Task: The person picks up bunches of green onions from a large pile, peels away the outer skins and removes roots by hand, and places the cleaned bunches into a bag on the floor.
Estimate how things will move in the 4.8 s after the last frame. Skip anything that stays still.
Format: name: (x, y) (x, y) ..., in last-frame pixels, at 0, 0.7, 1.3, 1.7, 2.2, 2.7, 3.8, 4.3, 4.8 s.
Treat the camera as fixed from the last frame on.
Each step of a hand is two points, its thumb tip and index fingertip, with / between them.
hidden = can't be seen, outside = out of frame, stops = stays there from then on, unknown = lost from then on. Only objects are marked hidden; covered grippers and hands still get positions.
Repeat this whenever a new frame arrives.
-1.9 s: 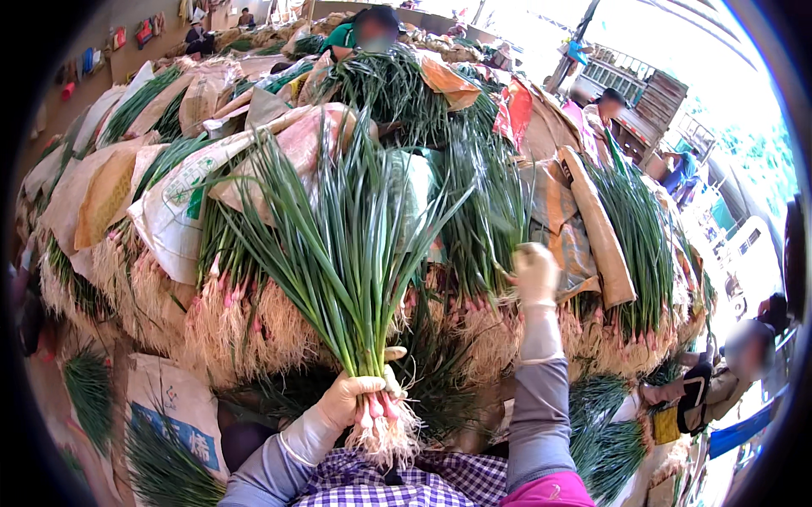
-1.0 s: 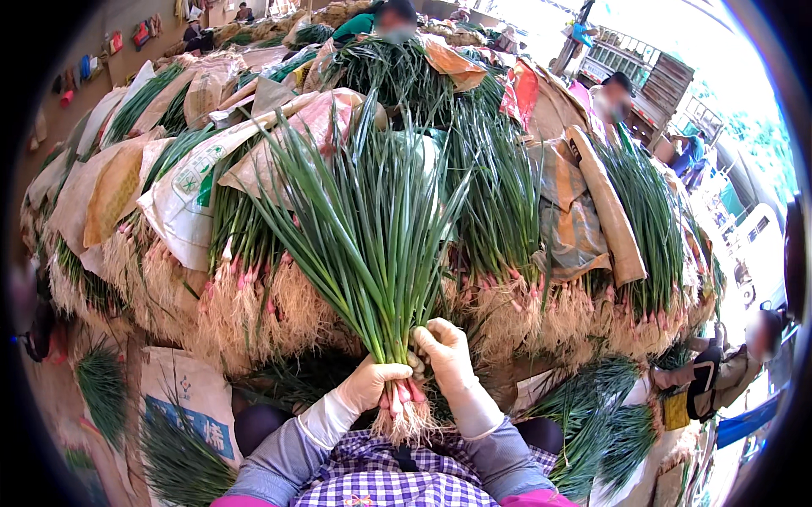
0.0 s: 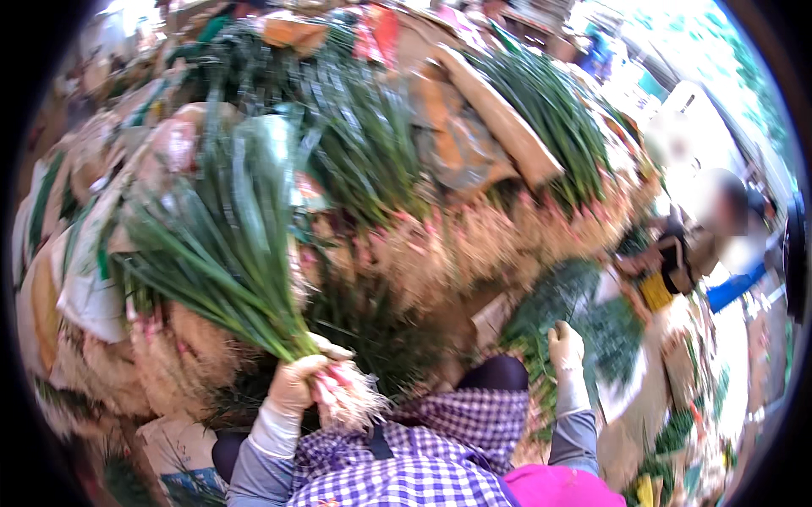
bunch of green onions: (251, 279) (256, 278) (254, 287) (255, 280) (238, 286) (251, 286) (228, 276) (263, 281) (261, 276)
single green onion: hidden (346, 219) (336, 265) (311, 264) (302, 265) hidden hidden hidden hidden
single green onion: hidden hidden hidden hidden hidden (344, 222) (290, 258) hidden hidden
single green onion: hidden hidden hidden hidden hidden hidden (369, 160) (347, 260) hidden
left hand: (320, 363)/(322, 346) (328, 357)/(339, 345) (317, 370)/(326, 354) (322, 358)/(329, 345) (307, 364)/(309, 344) (319, 362)/(331, 343) (304, 366)/(312, 332) (329, 361)/(338, 349) (320, 362)/(330, 330)
right hand: (545, 330)/(551, 324) (367, 269)/(362, 274) (348, 312)/(347, 319) (320, 309)/(326, 316) (391, 227)/(399, 211) (360, 266)/(361, 273) (385, 195)/(386, 188) (350, 318)/(352, 320) (369, 225)/(378, 221)

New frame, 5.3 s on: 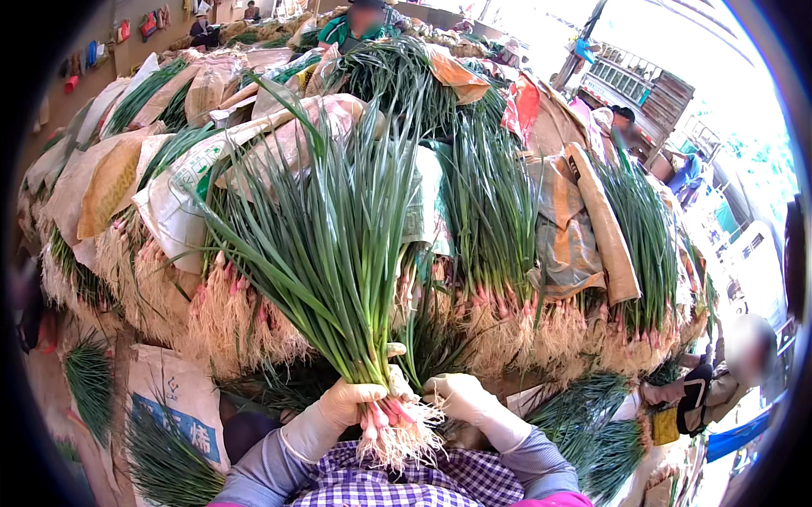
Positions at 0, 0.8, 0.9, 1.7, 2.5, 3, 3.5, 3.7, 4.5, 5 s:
bunch of green onions: (343, 289) (379, 294) (372, 294) (360, 291) (376, 293) (364, 291) (344, 292) (358, 291) (371, 294) (371, 296)
single green onion: (412, 349) (430, 307) (425, 313) hidden hidden hidden hidden hidden hidden hidden
single green onion: hidden hidden hidden (491, 253) (428, 300) (434, 304) (425, 301) hidden hidden hidden
single green onion: hidden hidden hidden hidden hidden hidden hidden (499, 249) (425, 314) (429, 306)
left hand: (376, 395)/(399, 350) (407, 392)/(418, 388) (406, 394)/(417, 391) (393, 388)/(410, 349) (406, 387)/(418, 376) (390, 393)/(407, 378) (378, 401)/(400, 369) (395, 390)/(413, 347) (398, 396)/(412, 381) (389, 396)/(408, 386)
right hand: (442, 370)/(447, 370) (429, 350)/(431, 356) (416, 356)/(422, 361) (488, 306)/(489, 299) (419, 336)/(417, 353) (425, 319)/(416, 327) (500, 274)/(506, 272) (510, 277)/(507, 283) (413, 364)/(422, 368) (408, 346)/(408, 351)

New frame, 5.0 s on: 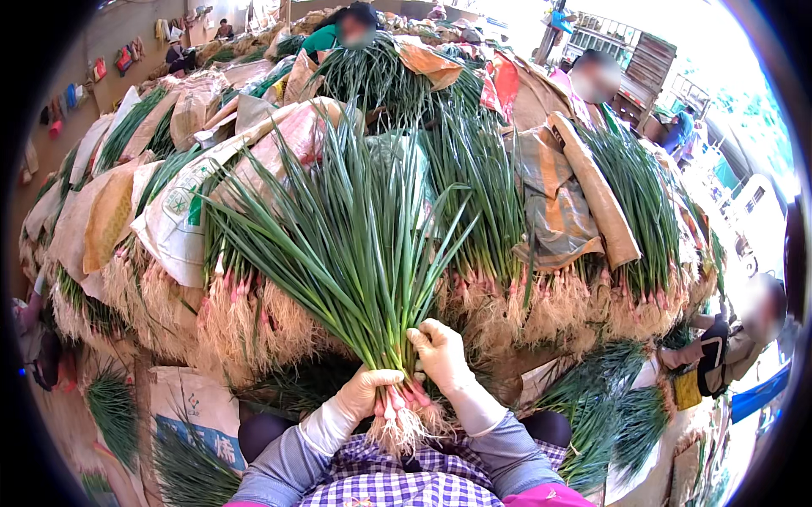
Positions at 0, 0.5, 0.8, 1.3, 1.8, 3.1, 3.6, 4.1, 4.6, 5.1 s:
single green onion: hidden hidden hidden (513, 194) (505, 233) hidden hidden hidden hidden hidden
single green onion: hidden hidden hidden hidden hidden (499, 232) (494, 248) (448, 284) (456, 286) (475, 280)
left hand: (395, 382)/(415, 370) (391, 371)/(411, 345) (390, 380)/(416, 351) (394, 383)/(414, 342) (401, 379)/(424, 344) (382, 390)/(410, 360) (406, 381)/(433, 360) (399, 382)/(421, 353) (394, 382)/(423, 358) (404, 377)/(430, 353)
right hand: (411, 331)/(412, 336) (413, 314)/(401, 321) (430, 312)/(431, 322) (535, 239)/(541, 237) (507, 277)/(498, 279) (511, 280)/(509, 276) (485, 300)/(493, 294) (436, 334)/(435, 335) (447, 311)/(442, 327) (462, 322)/(464, 325)

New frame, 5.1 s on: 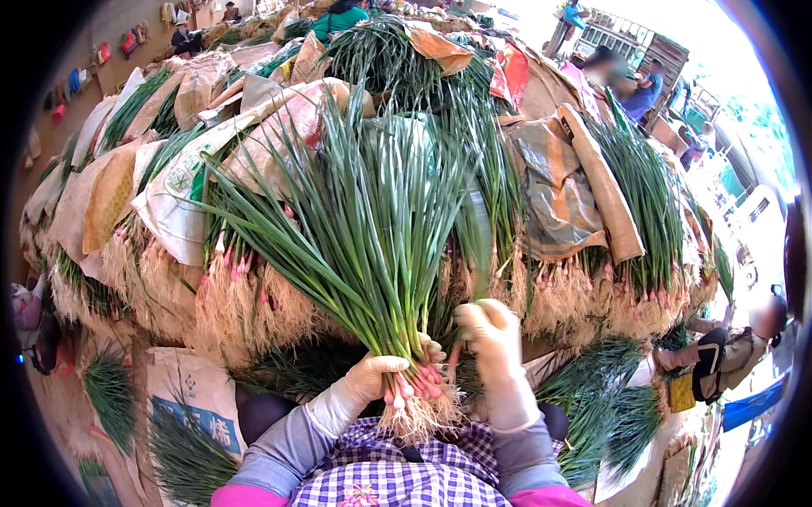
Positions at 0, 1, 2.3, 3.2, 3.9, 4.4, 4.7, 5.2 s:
bunch of green onions: (374, 273) (357, 256) (359, 255) (363, 265) (353, 268) (340, 265) (361, 271) (356, 276)
single green onion: hidden hidden (512, 203) (467, 263) hidden hidden hidden hidden
single green onion: hidden hidden hidden hidden (468, 278) (479, 284) (463, 275) (431, 282)
left hand: (402, 363)/(430, 339) (400, 354)/(418, 323) (390, 356)/(411, 327) (403, 361)/(425, 338) (380, 364)/(409, 342) (349, 361)/(384, 326) (389, 373)/(414, 349) (384, 372)/(412, 351)
right hand: (463, 308)/(465, 311) (474, 252)/(477, 242) (512, 241)/(536, 224) (440, 326)/(438, 325) (471, 296)/(461, 298) (462, 310)/(462, 310) (443, 323)/(452, 324) (412, 319)/(420, 325)

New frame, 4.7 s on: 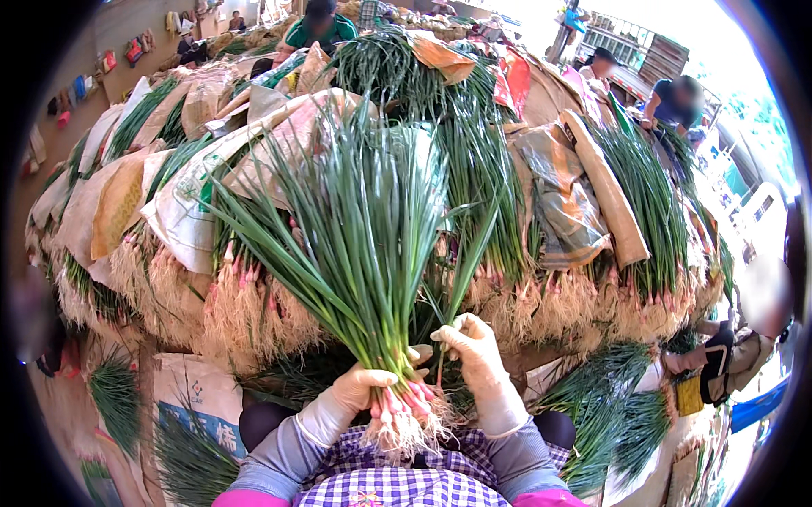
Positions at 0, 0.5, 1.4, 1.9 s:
single green onion: (462, 281) (431, 289) hidden hidden
right hand: (443, 329)/(452, 330) (413, 326)/(421, 331) (617, 413)/(623, 412) (540, 262)/(539, 261)

